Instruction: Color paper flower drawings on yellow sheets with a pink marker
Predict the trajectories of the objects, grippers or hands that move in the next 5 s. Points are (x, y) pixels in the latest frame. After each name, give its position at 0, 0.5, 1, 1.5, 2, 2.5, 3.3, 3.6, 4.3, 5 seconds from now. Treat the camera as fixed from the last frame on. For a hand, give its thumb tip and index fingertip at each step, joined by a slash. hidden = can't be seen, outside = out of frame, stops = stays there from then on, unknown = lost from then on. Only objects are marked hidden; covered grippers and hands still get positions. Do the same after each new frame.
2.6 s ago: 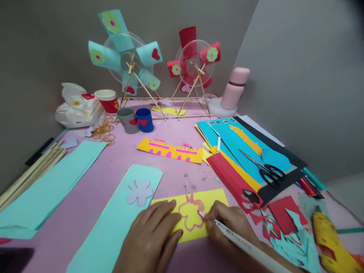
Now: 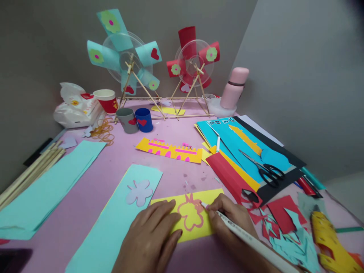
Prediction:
white-barreled pink marker: (247, 238) (248, 239) (251, 242) (247, 240) (245, 241) (252, 241) (250, 242) (246, 241) (234, 238) (229, 237)
left hand: (178, 233)/(181, 219) (179, 232)/(181, 218) (178, 232)/(181, 218) (179, 232)/(181, 218) (179, 231)/(182, 217) (178, 233)/(181, 219) (178, 232)/(181, 220) (179, 231)/(181, 219) (176, 230)/(182, 216) (175, 228)/(177, 209)
right hand: (212, 212)/(213, 219) (213, 213)/(213, 220) (215, 216)/(215, 223) (212, 212)/(212, 218) (211, 216)/(210, 223) (212, 215)/(212, 222) (213, 216)/(213, 224) (210, 217)/(210, 225) (200, 211)/(200, 220) (198, 210)/(198, 222)

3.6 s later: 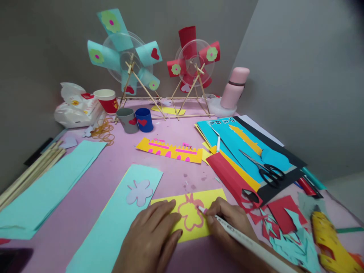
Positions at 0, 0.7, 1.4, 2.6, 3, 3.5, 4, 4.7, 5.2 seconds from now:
white-barreled pink marker: (246, 241) (234, 238) (229, 237) (222, 243) (223, 244) (227, 244) (235, 239) (228, 241) (229, 243)
left hand: (179, 231)/(181, 219) (176, 230)/(182, 217) (175, 228)/(177, 210) stops
right hand: (210, 217)/(210, 225) (200, 211)/(200, 220) (199, 210)/(198, 222) (193, 219)/(189, 228) (191, 221)/(191, 234) (195, 222)/(195, 235) (201, 216)/(202, 227) (197, 216)/(193, 224) (195, 223)/(192, 231)

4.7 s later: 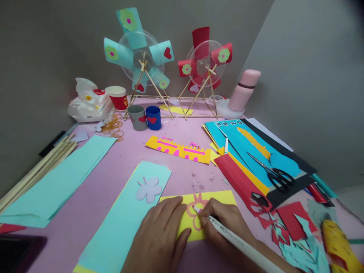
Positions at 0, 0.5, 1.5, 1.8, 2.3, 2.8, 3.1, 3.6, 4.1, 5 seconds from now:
white-barreled pink marker: (239, 242) (240, 244) (241, 242) (237, 243) (240, 241) (235, 242) (241, 243) (249, 239) (244, 242) (247, 243)
right hand: (206, 215)/(202, 223) (205, 221)/(201, 230) (206, 216)/(203, 224) (204, 218)/(201, 227) (205, 214)/(202, 222) (202, 219)/(200, 228) (205, 221)/(202, 232) (211, 214)/(213, 221) (207, 215)/(205, 225) (208, 220)/(208, 231)

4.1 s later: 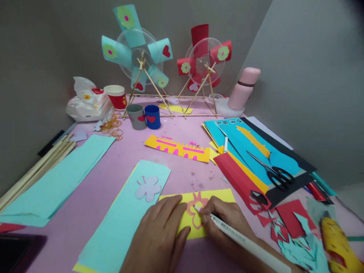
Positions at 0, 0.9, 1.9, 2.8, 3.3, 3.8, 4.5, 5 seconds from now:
white-barreled pink marker: (242, 240) (246, 241) (241, 239) (245, 236) (248, 237) (251, 237) stops
right hand: (206, 214)/(204, 223) (207, 218)/(207, 229) (204, 216)/(203, 227) (209, 209)/(208, 220) (210, 209)/(211, 219) (212, 212)/(214, 220) stops

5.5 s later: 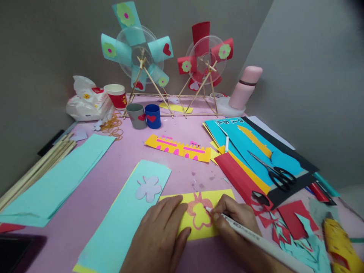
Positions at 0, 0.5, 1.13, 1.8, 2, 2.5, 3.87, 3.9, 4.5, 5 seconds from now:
white-barreled pink marker: (257, 240) (259, 241) (255, 239) (258, 240) (253, 239) (260, 240) (252, 238) (252, 238) (257, 240) (247, 238)
right hand: (217, 213)/(218, 223) (219, 217)/(222, 228) (216, 211)/(217, 221) (220, 213)/(220, 222) (216, 212)/(217, 222) (219, 219)/(220, 228) (216, 214)/(214, 222) (215, 213)/(213, 221) (217, 217)/(218, 228) (213, 211)/(210, 220)

